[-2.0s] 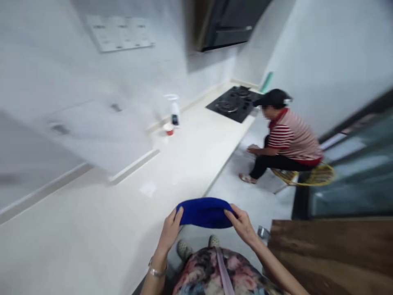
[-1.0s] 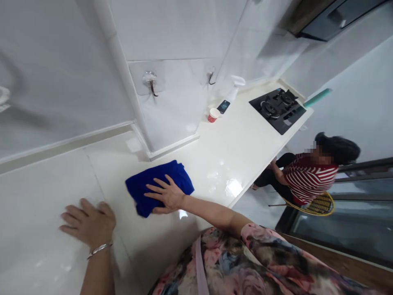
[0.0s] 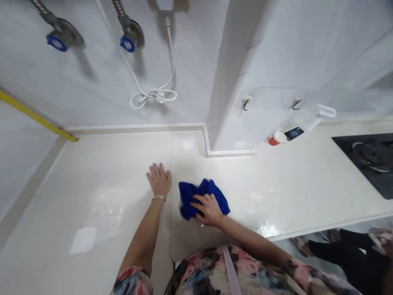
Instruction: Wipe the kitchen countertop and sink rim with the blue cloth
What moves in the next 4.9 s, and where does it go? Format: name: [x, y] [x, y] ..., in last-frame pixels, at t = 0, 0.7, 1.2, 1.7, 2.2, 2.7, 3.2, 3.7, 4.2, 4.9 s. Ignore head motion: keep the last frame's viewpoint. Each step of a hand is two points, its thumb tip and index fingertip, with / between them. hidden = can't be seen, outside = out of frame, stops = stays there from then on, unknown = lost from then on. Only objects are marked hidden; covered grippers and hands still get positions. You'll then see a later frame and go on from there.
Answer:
blue cloth: [203, 198] [191, 150] [189, 146] [178, 205] [210, 203] [190, 163] [190, 142] [189, 176] [195, 226] [212, 221]
left hand: [167, 171]/[159, 164] [150, 176]/[143, 169] [151, 176]/[144, 169] [147, 174]/[143, 166] [149, 174]/[145, 166] [149, 175]/[144, 166] [149, 176]/[145, 167] [150, 174]/[146, 166] [156, 186]/[148, 176] outside/[152, 294]
right hand: [194, 214]/[189, 203] [183, 152]/[186, 143] [178, 149]/[181, 140] [171, 228]/[163, 214] [208, 222]/[199, 208] [185, 173]/[181, 163] [182, 144]/[185, 135] [180, 187]/[179, 174] [188, 249]/[180, 230] [206, 237]/[197, 224]

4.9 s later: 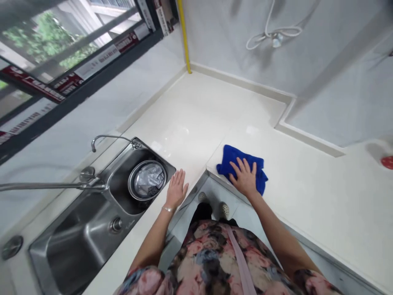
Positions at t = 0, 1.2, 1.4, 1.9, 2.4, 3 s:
blue cloth: [242, 168] [187, 170] [197, 163] [238, 116] [182, 103] [155, 138]
left hand: [186, 184]/[185, 172] [146, 217]/[145, 212] [142, 226]/[139, 221] [131, 248]/[117, 257] [128, 253]/[116, 259] [127, 254]/[116, 261]
right hand: [231, 173]/[230, 162] [183, 182]/[175, 174] [196, 173]/[188, 167] [225, 114]/[231, 108] [169, 106]/[176, 101] [156, 148]/[147, 148]

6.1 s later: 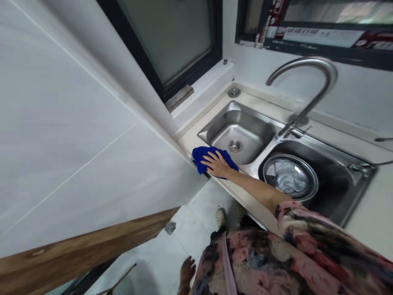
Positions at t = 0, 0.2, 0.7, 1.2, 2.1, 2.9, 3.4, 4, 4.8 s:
blue cloth: [212, 161] [237, 180] [330, 256] [250, 190] [347, 238] outside outside [355, 230] [387, 181]
right hand: [207, 169]/[201, 162] [229, 191]/[222, 180] [309, 261]/[299, 234] [236, 193]/[235, 179] [324, 240]/[318, 220] [371, 162]/[368, 151] [380, 163]/[380, 153] [327, 228]/[317, 217] [357, 176]/[356, 171]

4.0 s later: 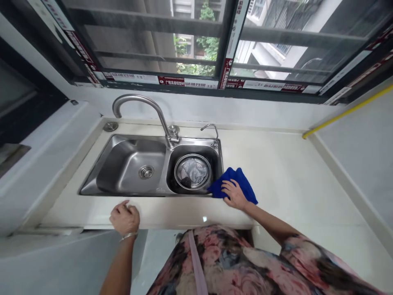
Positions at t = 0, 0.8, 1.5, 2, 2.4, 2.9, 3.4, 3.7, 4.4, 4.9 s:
blue cloth: [233, 184] [228, 147] [225, 190] [163, 194] [166, 169] [166, 170] [168, 192] [207, 196] [203, 158] [184, 137]
right hand: [225, 195]/[219, 192] [219, 152]/[218, 149] [218, 199]/[212, 193] [164, 200]/[157, 196] [157, 174]/[160, 174] [160, 173]/[160, 174] [173, 190]/[172, 194] [208, 190]/[210, 196] [207, 148]/[206, 154] [183, 147]/[180, 143]

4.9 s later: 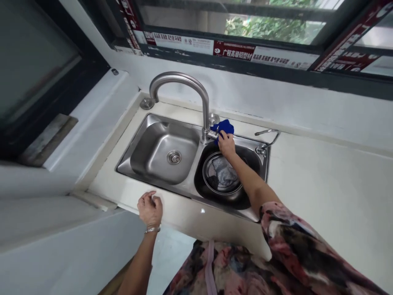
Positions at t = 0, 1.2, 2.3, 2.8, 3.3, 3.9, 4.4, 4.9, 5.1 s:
blue cloth: [222, 129] [274, 172] [273, 136] [268, 176] [270, 219] [279, 152] [272, 196] [296, 241] [266, 226]
right hand: [218, 141]/[215, 135] [273, 182]/[273, 173] [268, 139]/[271, 130] [268, 186]/[266, 172] [268, 227]/[269, 213] [273, 152]/[284, 145] [263, 204]/[264, 187] [288, 253]/[287, 228] [259, 242]/[257, 217]

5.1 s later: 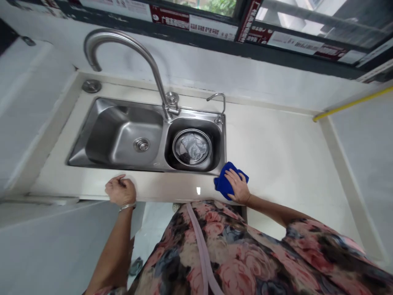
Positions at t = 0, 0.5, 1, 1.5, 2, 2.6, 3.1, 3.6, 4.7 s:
blue cloth: [230, 180] [189, 183] [160, 166] [158, 145] [162, 133] [174, 127] [197, 125] [211, 137] hidden
right hand: [226, 194]/[223, 175] [189, 192]/[183, 175] [160, 170]/[162, 159] [159, 148]/[164, 141] [164, 135]/[168, 127] [179, 128]/[179, 122] [200, 123]/[198, 120] [211, 140]/[207, 135] unknown

